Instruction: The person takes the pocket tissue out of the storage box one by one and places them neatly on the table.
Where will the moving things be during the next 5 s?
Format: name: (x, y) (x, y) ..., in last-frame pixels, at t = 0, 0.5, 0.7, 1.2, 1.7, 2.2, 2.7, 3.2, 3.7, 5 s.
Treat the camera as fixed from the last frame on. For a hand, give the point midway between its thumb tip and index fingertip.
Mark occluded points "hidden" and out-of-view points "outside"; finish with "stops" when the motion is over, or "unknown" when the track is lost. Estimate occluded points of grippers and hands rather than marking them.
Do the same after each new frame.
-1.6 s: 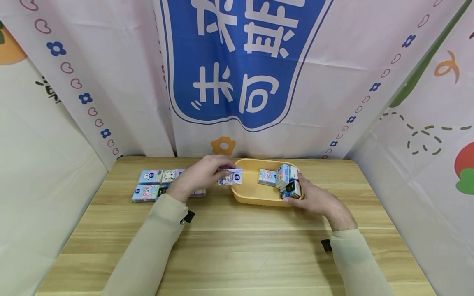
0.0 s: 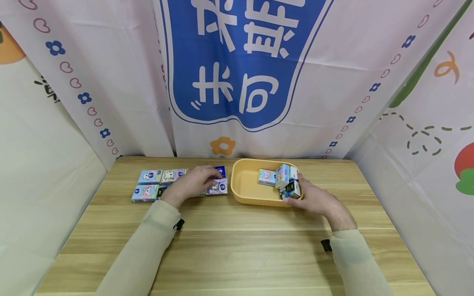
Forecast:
light blue tissue pack with yellow cartoon: (284, 174) (284, 174) (284, 174) (284, 174) (284, 174) (284, 174) (284, 174) (285, 172) (279, 173) (253, 172)
left hand: (213, 181) (212, 182) (216, 179) (235, 174) (250, 179) (267, 180) (279, 175) (280, 173) (271, 172) (245, 171)

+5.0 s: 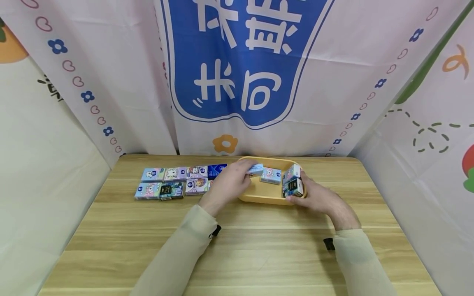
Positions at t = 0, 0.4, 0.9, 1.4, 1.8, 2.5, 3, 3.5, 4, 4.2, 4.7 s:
light blue tissue pack with yellow cartoon: (255, 170) (241, 172) (222, 179) (202, 183) (183, 187) (157, 195) (149, 202) (147, 204) (148, 208) stops
left hand: (247, 170) (234, 172) (215, 178) (194, 182) (176, 187) (152, 198) (141, 202) (139, 208) (141, 213) stops

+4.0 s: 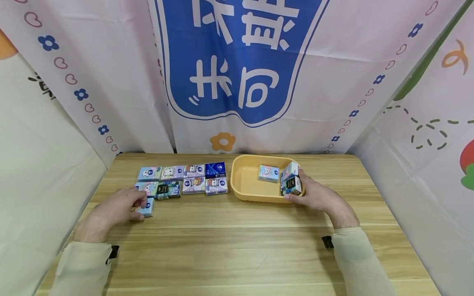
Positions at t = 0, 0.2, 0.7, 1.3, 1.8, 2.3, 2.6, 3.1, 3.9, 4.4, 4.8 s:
left hand: (137, 212) (137, 213) (140, 212) (180, 190) (215, 181) (241, 177) (253, 177) (265, 177) (268, 178) (262, 180) (257, 177)

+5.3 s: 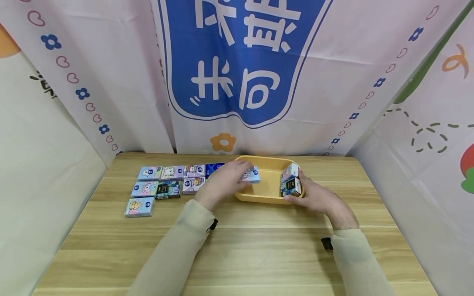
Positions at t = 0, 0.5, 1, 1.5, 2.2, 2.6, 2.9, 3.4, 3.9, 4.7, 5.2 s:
light blue tissue pack with pink cartoon: (250, 174) (234, 178) (211, 185) (191, 197) (174, 205) (170, 206) (168, 206) stops
left hand: (246, 176) (229, 180) (206, 186) (188, 197) (171, 207) (166, 208) (163, 208) (165, 207) (190, 198) (230, 186) (251, 182)

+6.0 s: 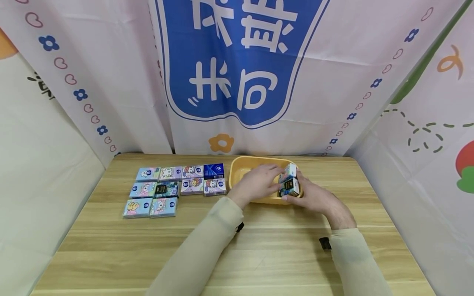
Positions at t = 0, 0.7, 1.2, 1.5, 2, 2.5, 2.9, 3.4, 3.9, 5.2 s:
pastel blue tissue pack with white side: (290, 171) (292, 170) (285, 168) (282, 166) (280, 171) (270, 166) (259, 164) (244, 163) (233, 166) (194, 207)
left hand: (277, 179) (286, 174) (281, 171) (278, 168) (273, 168) (263, 164) (251, 162) (237, 162) (228, 165) (196, 206)

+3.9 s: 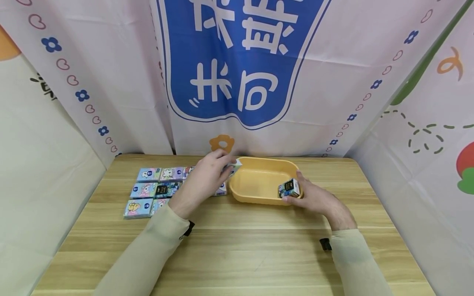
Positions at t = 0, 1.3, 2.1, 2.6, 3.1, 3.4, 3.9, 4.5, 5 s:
pastel blue tissue pack with white side: (233, 167) (195, 208) (192, 206) (192, 201) stops
left hand: (229, 166) (197, 206) (198, 199) (202, 195) (225, 187) (238, 186) (258, 184) (279, 183) (285, 187)

